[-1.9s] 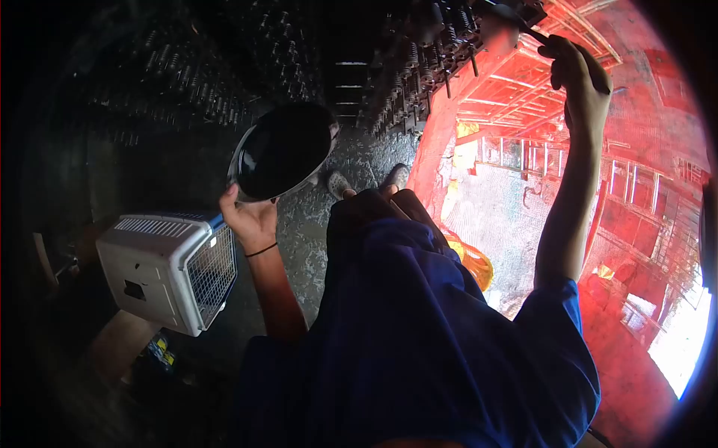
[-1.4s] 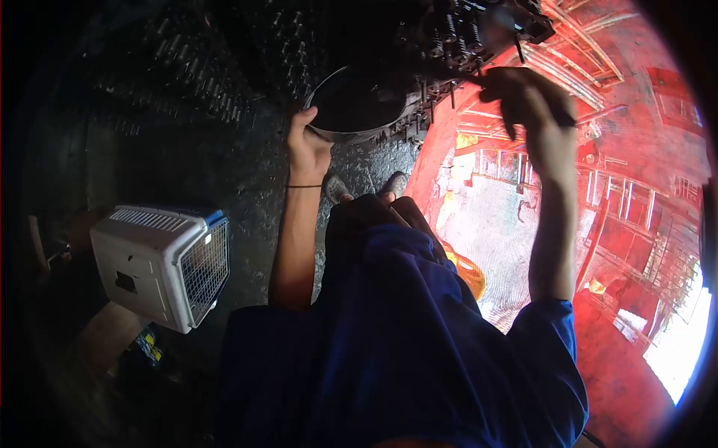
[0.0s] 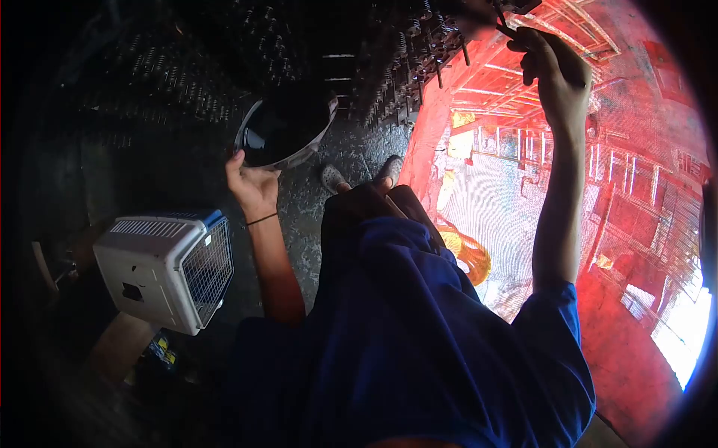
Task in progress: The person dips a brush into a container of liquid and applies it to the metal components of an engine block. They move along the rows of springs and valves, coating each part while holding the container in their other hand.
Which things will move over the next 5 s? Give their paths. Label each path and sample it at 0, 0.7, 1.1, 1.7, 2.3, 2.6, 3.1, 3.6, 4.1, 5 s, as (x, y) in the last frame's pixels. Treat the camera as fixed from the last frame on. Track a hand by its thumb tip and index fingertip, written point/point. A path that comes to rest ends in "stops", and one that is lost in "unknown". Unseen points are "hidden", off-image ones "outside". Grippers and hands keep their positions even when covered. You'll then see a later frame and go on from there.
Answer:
gray cut plastic container: (286, 129) (271, 168) (272, 207) (308, 230) (309, 235) (314, 232) (319, 221) (319, 224) (323, 221) (321, 230)
dark paintbrush: (505, 30) (409, 77) (423, 54) (409, 82) (446, 68) (453, 68) (443, 60) (447, 68) (464, 59) (469, 52)
left hand: (237, 148)/(248, 128) (227, 197)/(238, 174) (232, 247)/(237, 218) (274, 271)/(275, 237) (275, 273)/(275, 237) (279, 272)/(280, 235) (281, 260)/(283, 223) (280, 262)/(283, 222) (286, 259)/(287, 218) (285, 269)/(286, 229)
right hand: (535, 33)/(521, 27) (408, 91)/(413, 74) (412, 72)/(422, 54) (406, 97)/(407, 81) (449, 75)/(446, 70) (460, 73)/(452, 68) (445, 68)/(445, 62) (442, 74)/(446, 68) (459, 63)/(462, 57) (470, 54)/(465, 51)

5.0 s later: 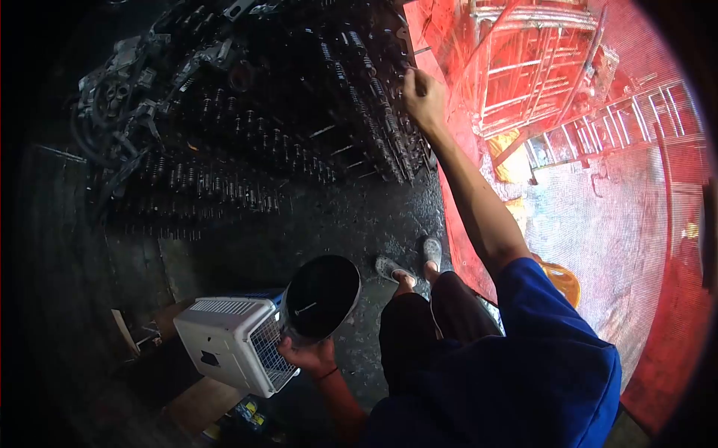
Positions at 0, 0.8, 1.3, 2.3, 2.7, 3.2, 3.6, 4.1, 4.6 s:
gray cut plastic container: (321, 300) (329, 295) (332, 294) (332, 291) (335, 294) (336, 293) (354, 253) (396, 199) (371, 179)
dark paintbrush: (408, 68) (402, 95) (422, 106) (412, 108) (409, 127) (408, 112) (402, 151) (410, 203) (421, 109)
left hand: (283, 337)/(289, 302) (287, 332)/(287, 299) (290, 327)/(294, 296) (288, 323)/(296, 292) (292, 326)/(297, 294) (294, 326)/(300, 296) (314, 284)/(319, 256) (356, 218)/(356, 197) (335, 202)/(341, 181)
right hand: (408, 70)/(406, 69) (404, 99)/(405, 95) (425, 105)/(422, 104) (410, 109)/(412, 104) (411, 128)/(410, 126) (410, 117)/(410, 114) (420, 150)/(411, 147) (410, 208)/(408, 203) (438, 105)/(430, 104)

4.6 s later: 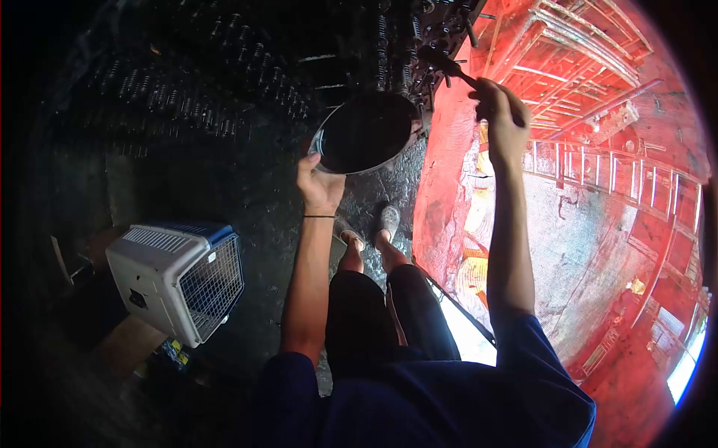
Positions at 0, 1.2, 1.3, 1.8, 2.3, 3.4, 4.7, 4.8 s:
gray cut plastic container: (365, 134) (270, 221) (267, 223) (269, 227) (275, 227) (291, 226) stops
dark paintbrush: (466, 77) (370, 93) (377, 100) (410, 102) (442, 88) (393, 90) (403, 99) (397, 96)
left hand: (311, 152)/(324, 127) (229, 236)/(239, 207) (227, 236)/(236, 208) (228, 239)/(237, 214) (231, 241)/(247, 210) (244, 236)/(258, 206) stops
right hand: (490, 83)/(477, 76) (372, 99)/(376, 91) (382, 109)/(385, 101) (414, 107)/(423, 102) (453, 91)/(450, 88) (389, 105)/(394, 95) (403, 101)/(406, 98) (397, 98)/(402, 94)

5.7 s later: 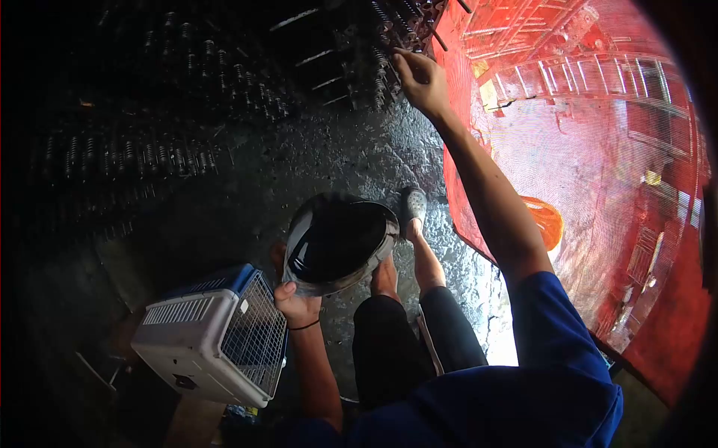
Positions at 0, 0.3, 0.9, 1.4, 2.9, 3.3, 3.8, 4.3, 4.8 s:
gray cut plastic container: (340, 244) (339, 246) (349, 244) (380, 218) (423, 134) (380, 154) (348, 187) (320, 160) (313, 145)
dark paintbrush: (394, 50) (424, 48) (444, 51) (444, 37) (476, 116) (459, 65) (376, 83) (374, 90) (364, 85)
left hand: (286, 286)/(285, 236) (286, 284)/(282, 240) (293, 289)/(292, 237) (330, 264)/(318, 220) (379, 163)/(369, 134) (337, 190)/(332, 163) (311, 218)/(305, 195) (290, 184)/(292, 165) (285, 165)/(291, 143)
right hand: (400, 52)/(398, 47) (428, 49)/(423, 46) (451, 49)/(443, 51) (453, 36)/(447, 34) (486, 114)/(477, 120) (493, 66)/(473, 62) (380, 96)/(376, 78) (375, 102)/(375, 87) (365, 100)/(367, 84)

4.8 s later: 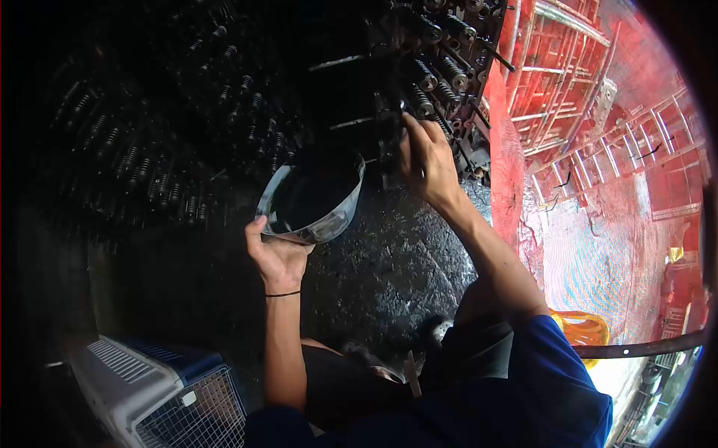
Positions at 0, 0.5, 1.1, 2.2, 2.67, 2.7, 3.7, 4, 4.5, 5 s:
gray cut plastic container: (312, 198) (295, 210) (306, 199) (304, 198) (301, 195) (301, 195) (291, 199) (294, 195) (291, 195) (286, 200)
dark paintbrush: (403, 110) (408, 43) outside outside hidden hidden hidden hidden hidden hidden
left hand: (259, 214)/(282, 190) (245, 225)/(266, 201) (260, 206)/(279, 185) (260, 206)/(279, 186) (260, 201)/(279, 183) (260, 201)/(279, 183) (252, 206)/(270, 189) (254, 201)/(273, 185) (252, 200)/(270, 182) (247, 206)/(266, 189)
right hand: (402, 136)/(406, 109) (403, 73)/(412, 45) outside outside unknown

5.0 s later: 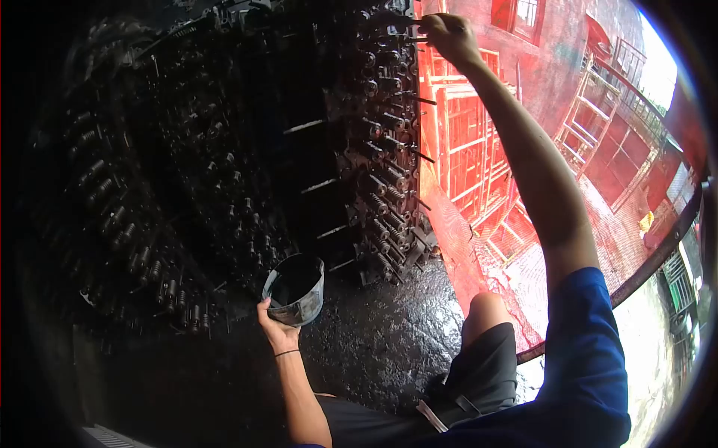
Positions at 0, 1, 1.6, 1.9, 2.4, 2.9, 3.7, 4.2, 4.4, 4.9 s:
gray cut plastic container: (294, 290) (286, 293) (290, 291) (293, 290) (320, 286) (360, 282) (338, 285) (333, 288) (330, 287) (320, 289)
dark paintbrush: (413, 21) (416, 48) (427, 59) (426, 121) (350, 259) (393, 227) (410, 164) (401, 166) (421, 176) (416, 163)
left hand: (265, 296)/(276, 285) (257, 298)/(268, 288) (259, 296)/(270, 286) (263, 294)/(276, 284) (287, 291)/(296, 279) (326, 280)/(338, 271) (306, 287)/(317, 277) (299, 292)/(308, 281) (296, 290)/(304, 280) (288, 292)/(295, 283)
right hand: (428, 16)/(421, 22) (433, 44)/(424, 45) (441, 56)/(436, 59) (439, 114)/(432, 116) (361, 253)/(361, 253) (400, 216)/(396, 225) (421, 158)/(418, 163) (403, 168)/(403, 164) (428, 177)/(428, 172) (431, 164)/(429, 161)

